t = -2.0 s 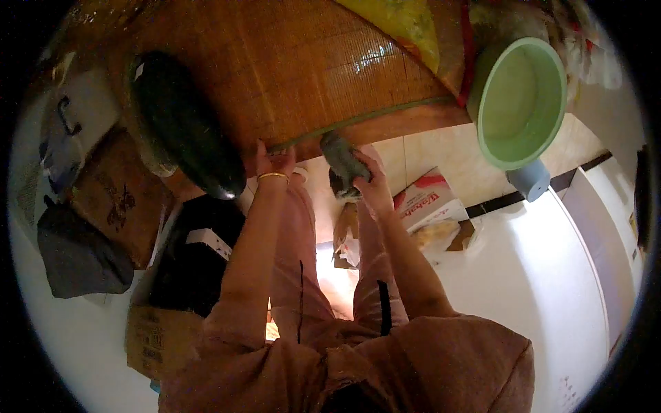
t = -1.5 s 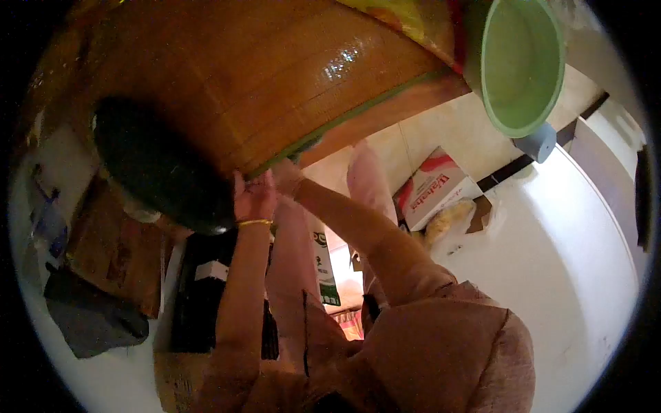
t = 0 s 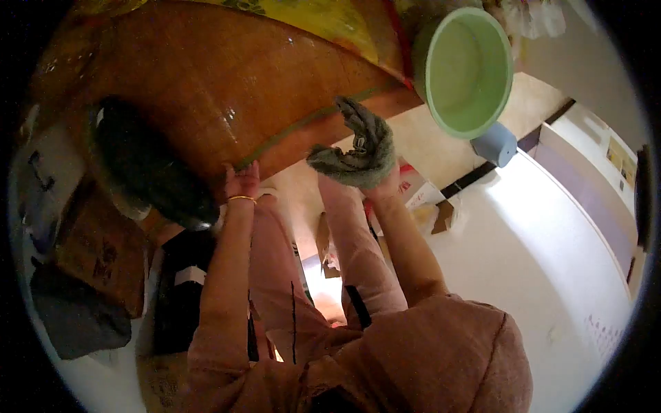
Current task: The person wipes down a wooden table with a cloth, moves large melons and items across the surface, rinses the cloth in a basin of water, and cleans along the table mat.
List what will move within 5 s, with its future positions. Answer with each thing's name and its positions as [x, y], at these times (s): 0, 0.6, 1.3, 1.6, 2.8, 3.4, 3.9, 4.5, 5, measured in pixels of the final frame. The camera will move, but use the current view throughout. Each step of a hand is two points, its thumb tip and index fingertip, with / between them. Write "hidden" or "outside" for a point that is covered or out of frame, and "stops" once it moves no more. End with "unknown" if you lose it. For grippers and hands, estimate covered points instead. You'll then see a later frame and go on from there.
gray-green cleaning cloth: [356, 153] [315, 133] [334, 135] [354, 98] [304, 373] [400, 325] [393, 260] [382, 166] [417, 77]
left hand: [226, 163]/[238, 156] [221, 181]/[227, 177] [258, 289]/[258, 278] [276, 319]/[273, 308] [281, 389]/[295, 366] [390, 345]/[389, 320] [396, 252]/[388, 235] [405, 131]/[372, 117] [430, 62]/[412, 43]
right hand: [389, 143]/[368, 130] [349, 118]/[317, 106] [379, 104]/[333, 94] [403, 63]/[349, 57] [439, 310]/[429, 292] [508, 233]/[496, 226] [486, 233]/[476, 228] [476, 207]/[468, 201] [498, 95]/[495, 93]

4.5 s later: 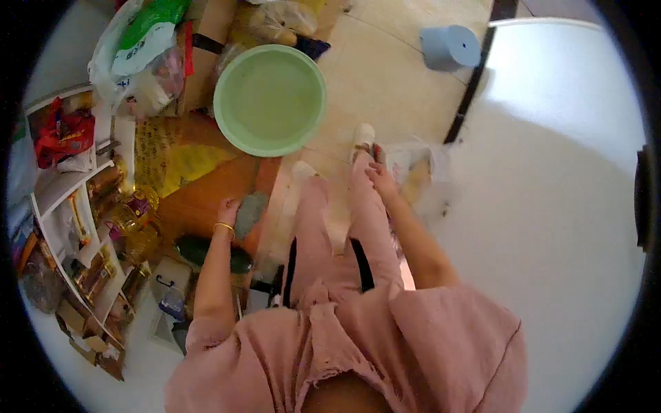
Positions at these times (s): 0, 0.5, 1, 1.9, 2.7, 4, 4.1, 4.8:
gray-green cleaning cloth: [249, 214] [246, 149] [295, 150] [351, 111] [334, 128] [369, 79] [367, 77] [362, 79]
green plastic basin: [270, 100] [270, 99] [313, 98] [373, 88] [367, 85] stops
left hand: [236, 198]/[233, 198] [240, 137]/[232, 134] [285, 141]/[273, 132] [349, 102]/[338, 99] [329, 118]/[324, 117] [358, 75]/[357, 77] [354, 77]/[349, 76] [347, 82]/[350, 73]
right hand: [365, 170]/[368, 165] [304, 75]/[315, 67] [364, 70]/[365, 74] [412, 80]/[410, 84] [383, 151]/[384, 143] [375, 79]/[378, 76] [379, 78]/[385, 75] [369, 85]/[373, 77]

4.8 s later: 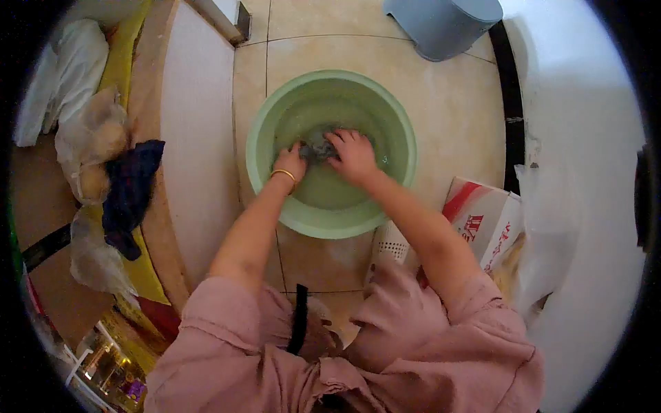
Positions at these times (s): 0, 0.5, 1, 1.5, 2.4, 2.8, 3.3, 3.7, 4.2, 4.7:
gray-green cleaning cloth: [320, 147] [330, 153] [322, 159] [323, 161] [318, 159] [322, 167] [318, 175] [324, 163] [330, 172] [331, 168]
left hand: [301, 164]/[298, 142] [293, 140]/[288, 139] [305, 165]/[283, 151] [304, 154]/[291, 155] [292, 146]/[287, 149] [302, 154]/[289, 153] [310, 146]/[333, 149] [298, 147]/[307, 147] [303, 156]/[296, 160] [306, 146]/[330, 149]
right hand: [335, 153]/[335, 132] [353, 125]/[352, 126] [353, 150]/[358, 143] [349, 158]/[341, 140] [341, 161]/[342, 139] [352, 167]/[342, 144] [306, 201]/[300, 182] [342, 157]/[345, 137] [355, 164]/[348, 152] [361, 151]/[341, 135]

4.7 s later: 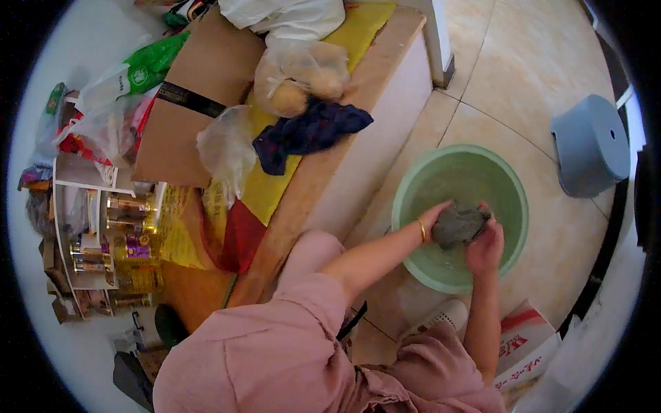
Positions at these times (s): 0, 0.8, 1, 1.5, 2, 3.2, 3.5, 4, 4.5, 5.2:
gray-green cleaning cloth: [459, 226] [466, 221] [463, 222] [465, 231] [455, 219] hidden hidden [496, 228] [441, 216] [436, 219]
left hand: [450, 199]/[463, 213] [451, 196]/[466, 217] [458, 196]/[467, 207] [465, 237]/[469, 218] [453, 202]/[459, 206] [466, 276]/[467, 271] [463, 279]/[465, 273] [208, 119]/[201, 113] [153, 141]/[139, 136] [134, 138]/[125, 131]
right hand: [489, 225]/[482, 206] [477, 208]/[479, 204] [469, 209]/[473, 207] [464, 221]/[453, 218] [459, 219]/[471, 198] [451, 225]/[439, 220] [449, 233]/[440, 227] [504, 198]/[499, 197] [443, 177]/[437, 175] [440, 183]/[434, 177]

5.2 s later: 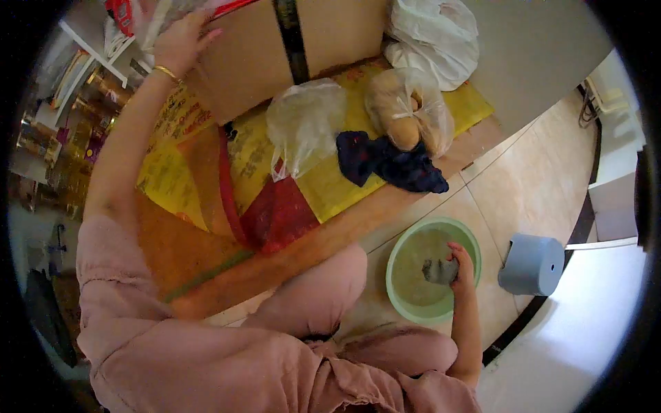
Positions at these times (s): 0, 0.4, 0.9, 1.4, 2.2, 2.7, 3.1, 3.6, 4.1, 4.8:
gray-green cleaning cloth: [441, 271] [437, 273] [435, 278] [439, 277] [486, 276] [506, 284] [491, 281] [424, 294] [408, 226] [343, 218]
left hand: [217, 29]/[209, 12] [206, 23]/[205, 6] [201, 26]/[196, 12] [210, 33]/[205, 20] [233, 41]/[229, 21] [471, 304]/[494, 260] [474, 292]/[487, 261] [404, 320]/[419, 287] [219, 281]/[207, 260] [193, 279]/[180, 264]
right hand: [455, 251]/[451, 244] [453, 251]/[449, 246] [449, 259]/[444, 255] [457, 274]/[448, 271] [504, 287]/[502, 280] [541, 297]/[542, 283] [510, 299]/[522, 264] [436, 278]/[416, 263] [423, 223]/[403, 211] [331, 209]/[327, 187]

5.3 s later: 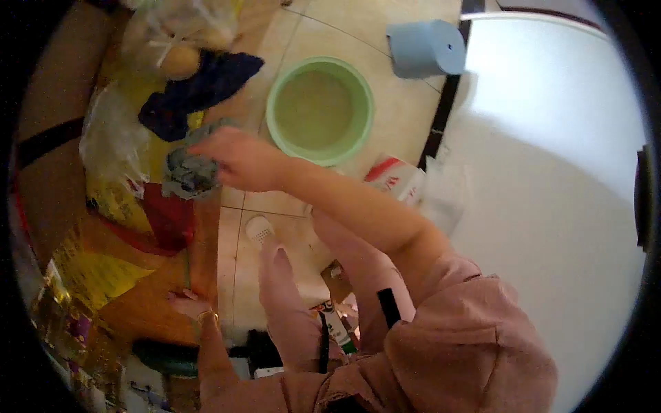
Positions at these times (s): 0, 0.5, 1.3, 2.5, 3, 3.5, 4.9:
blue plastic stool: [427, 49] [427, 49] [431, 47] [451, 65] [334, 260] [281, 310] [308, 273]
left hand: [178, 290]/[165, 293] [226, 343]/[220, 340] [303, 358]/[305, 358] [353, 367]/[351, 362] [294, 381]/[292, 375] [282, 385]/[275, 382] [219, 333]/[203, 328]
right hand: [228, 173]/[202, 153] [461, 249]/[458, 242] [451, 54]/[448, 53] [503, 75]/[504, 84] [402, 320]/[402, 325] [315, 355]/[317, 354] [320, 305]/[319, 301]

